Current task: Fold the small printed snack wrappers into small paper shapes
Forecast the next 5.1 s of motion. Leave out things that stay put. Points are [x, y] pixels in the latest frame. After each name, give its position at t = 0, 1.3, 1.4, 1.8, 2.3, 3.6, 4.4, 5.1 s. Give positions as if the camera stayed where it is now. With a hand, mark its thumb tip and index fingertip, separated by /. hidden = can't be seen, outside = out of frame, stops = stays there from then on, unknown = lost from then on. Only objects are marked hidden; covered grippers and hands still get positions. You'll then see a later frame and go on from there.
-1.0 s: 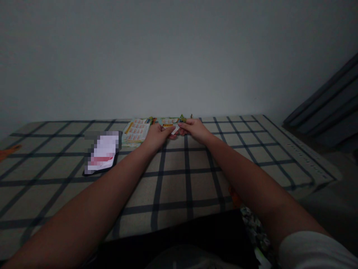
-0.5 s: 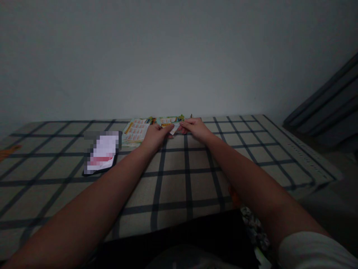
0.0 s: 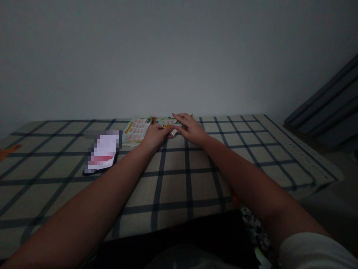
left hand: [176, 127]/[173, 130] [175, 125]/[176, 129] [175, 126]/[176, 127] [174, 125]/[176, 125] [175, 124]/[176, 125] [178, 127]/[175, 128] [176, 127]/[172, 134] [169, 118]/[173, 125]
right hand: [176, 128]/[169, 115] [177, 126]/[175, 127] [177, 127]/[175, 127] [177, 128]/[173, 128] [179, 118]/[179, 117] [177, 124]/[179, 126] [176, 126]/[179, 128] [177, 123]/[182, 125]

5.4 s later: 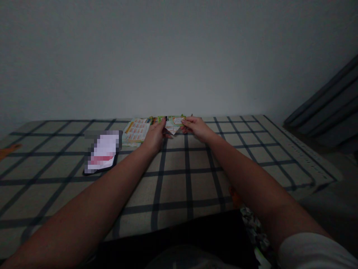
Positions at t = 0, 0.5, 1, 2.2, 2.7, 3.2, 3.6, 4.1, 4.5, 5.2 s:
green and white printed paper wrapper: [173, 124] [173, 121] [174, 121] [175, 120] [176, 121] [176, 120] [175, 121] [177, 130] stops
left hand: [166, 115]/[171, 123] [174, 124]/[172, 125] [174, 124]/[173, 125] [176, 128]/[172, 117] [176, 128]/[174, 121] [174, 123]/[174, 125] [174, 123]/[171, 118] [180, 130]/[179, 128] [181, 132]/[177, 134] [182, 131]/[178, 134]
right hand: [179, 121]/[179, 124] [180, 120]/[183, 124] [181, 120]/[181, 119] [186, 121]/[185, 119] [185, 121]/[185, 120] [181, 120]/[184, 121] [180, 118]/[186, 122] [178, 123]/[182, 124] [177, 125]/[179, 122] [176, 122]/[180, 126]

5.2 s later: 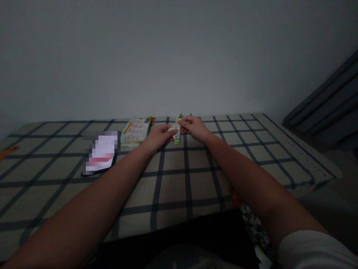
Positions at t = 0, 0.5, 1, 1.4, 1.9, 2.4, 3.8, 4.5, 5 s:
left hand: [181, 131]/[177, 133] [180, 130]/[176, 134] [177, 128]/[173, 135] [177, 127]/[171, 134] [175, 128]/[169, 134] [173, 126]/[169, 133] [171, 122]/[163, 134] [171, 121]/[165, 136] [178, 125]/[175, 133]
right hand: [175, 122]/[179, 126] [175, 123]/[177, 127] [175, 126]/[176, 128] [174, 127]/[175, 128] [174, 131]/[176, 132] [174, 129]/[179, 132] [173, 128]/[178, 136] [172, 131]/[176, 135] [175, 127]/[180, 130]

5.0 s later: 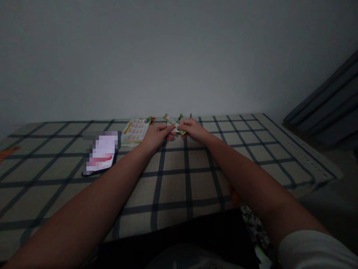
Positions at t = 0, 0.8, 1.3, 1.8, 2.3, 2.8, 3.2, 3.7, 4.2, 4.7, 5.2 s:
left hand: [178, 125]/[175, 133] [176, 123]/[174, 130] [175, 126]/[174, 124] [178, 131]/[176, 122] [177, 131]/[174, 117] [170, 126]/[170, 115] [173, 123]/[171, 121] [175, 125]/[172, 121] [172, 121]/[171, 122] [172, 121]/[172, 124] [175, 124]/[173, 126]
right hand: [175, 127]/[180, 130] [176, 123]/[180, 125] [174, 127]/[177, 127] [174, 128]/[178, 126] [174, 131]/[177, 128] [179, 127]/[174, 124] [178, 128]/[173, 126] [173, 128]/[178, 128] [172, 129]/[177, 129] [174, 125]/[177, 124] [174, 127]/[176, 126]

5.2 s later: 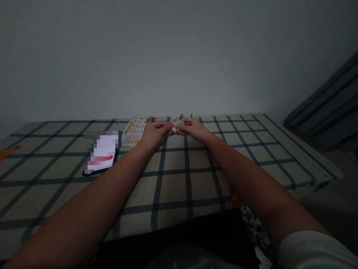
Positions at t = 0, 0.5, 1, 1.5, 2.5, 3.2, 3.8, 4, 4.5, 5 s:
left hand: [176, 124]/[173, 126] [179, 127]/[176, 129] [180, 129]/[178, 131] [178, 128]/[174, 134] [175, 125]/[173, 127] [175, 123]/[173, 129] [174, 121]/[172, 127] [173, 121]/[170, 128] [176, 124]/[176, 129] [175, 124]/[174, 128]

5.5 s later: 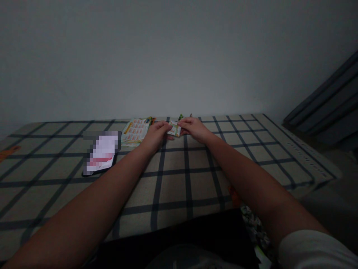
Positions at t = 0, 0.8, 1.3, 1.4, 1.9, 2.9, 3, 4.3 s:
left hand: [174, 125]/[173, 129] [175, 124]/[172, 128] [178, 127]/[174, 131] [178, 127]/[174, 131] [179, 129]/[179, 134] [178, 126]/[177, 131] [177, 125]/[176, 130] [172, 126]/[173, 123]

